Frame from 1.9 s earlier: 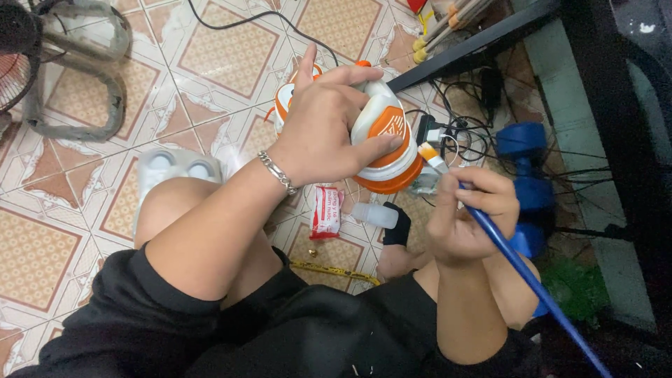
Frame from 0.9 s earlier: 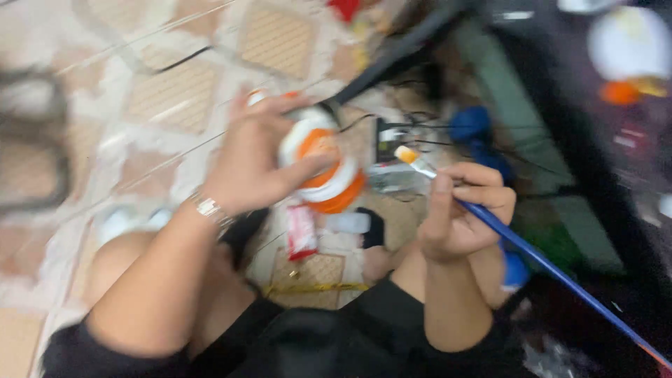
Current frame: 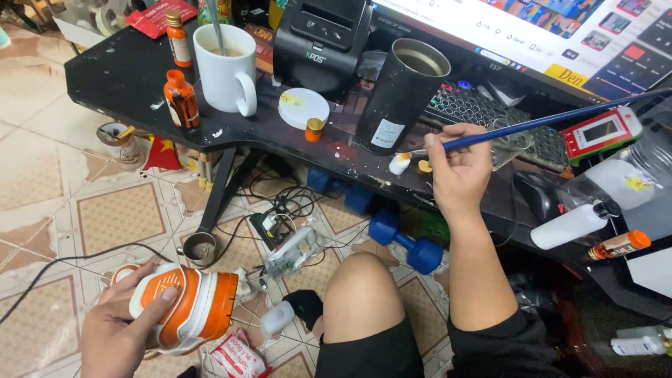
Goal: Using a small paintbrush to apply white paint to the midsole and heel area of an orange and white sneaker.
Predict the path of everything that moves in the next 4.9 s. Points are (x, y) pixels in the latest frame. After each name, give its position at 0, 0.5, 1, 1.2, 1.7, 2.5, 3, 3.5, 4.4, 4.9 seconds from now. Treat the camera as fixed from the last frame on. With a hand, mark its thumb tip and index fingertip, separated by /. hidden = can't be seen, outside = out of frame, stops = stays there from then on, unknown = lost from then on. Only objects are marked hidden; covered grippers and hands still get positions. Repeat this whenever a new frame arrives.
orange and white sneaker: (184, 307) (178, 307) (182, 308) (182, 308) (186, 297) (165, 303) (172, 301) (173, 302) stops
blue-handled paintbrush: (530, 125) (530, 129) (526, 127) (525, 125) (493, 161) (311, 287) (300, 303) (306, 288) (308, 282) (294, 313)
left hand: (170, 301)/(169, 301) (159, 299)/(161, 304) (166, 296)/(171, 302) (166, 299)/(171, 304) (168, 296)/(167, 280) (160, 293)/(159, 304) (165, 297)/(165, 298) stops
right hand: (431, 142)/(451, 130) (435, 142)/(455, 131) (433, 142)/(451, 133) (430, 143)/(448, 134) (472, 142)/(479, 149) (239, 291)/(274, 289) (242, 307)/(256, 299) (248, 290)/(263, 285) (246, 287)/(261, 283) (242, 312)/(254, 310)

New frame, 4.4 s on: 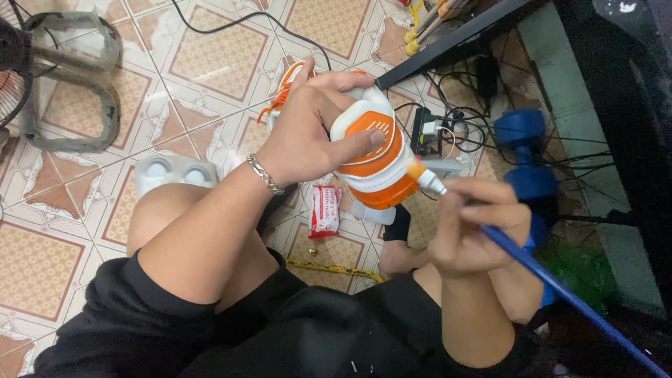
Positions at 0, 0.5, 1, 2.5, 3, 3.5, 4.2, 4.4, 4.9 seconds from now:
orange and white sneaker: (373, 147) (376, 145) (375, 144) (376, 143) (375, 143) (373, 141) (370, 133) stops
blue-handled paintbrush: (530, 265) (480, 270) (464, 275) (465, 271) (484, 264) (483, 266) (434, 275) (432, 273) (429, 273)
left hand: (374, 139)/(366, 143) (376, 133)/(367, 137) (376, 132)/(369, 135) (377, 132)/(365, 138) (377, 133)/(366, 136) (378, 132)/(364, 139) (376, 125)/(353, 134) stops
right hand: (443, 197)/(472, 213) (415, 212)/(444, 229) (409, 218)/(429, 232) (414, 212)/(437, 228) (421, 201)/(449, 218) (420, 203)/(449, 219) (381, 213)/(400, 226) stops

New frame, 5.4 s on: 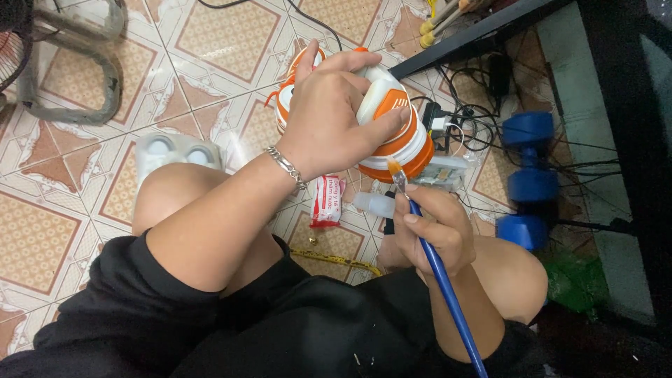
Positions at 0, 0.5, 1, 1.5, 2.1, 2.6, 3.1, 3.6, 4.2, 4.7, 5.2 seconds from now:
orange and white sneaker: (390, 122) (389, 121) (390, 121) (386, 133) (385, 144) (385, 149) (387, 150) (387, 157) (390, 142) (281, 31) outside
blue-handled paintbrush: (439, 270) (441, 270) (464, 267) (530, 266) (553, 254) (560, 264) (572, 253) (576, 252) (584, 266) (572, 223) (560, 202)
left hand: (400, 112)/(371, 122) (398, 113)/(373, 120) (399, 112)/(372, 122) (395, 124)/(379, 124) (393, 136)/(375, 140) (389, 143)/(380, 143) (385, 147)/(380, 144) (386, 159)/(390, 147) (389, 127)/(383, 110) outside outside
right hand: (398, 199)/(417, 216) (397, 204)/(417, 219) (416, 193)/(440, 212) (448, 183)/(477, 203) (451, 182)/(483, 199) (461, 182)/(488, 202) (485, 185)/(512, 204) (473, 200)/(507, 216) (514, 189)/(538, 210) (531, 169)/(556, 190) (529, 165)/(555, 182)

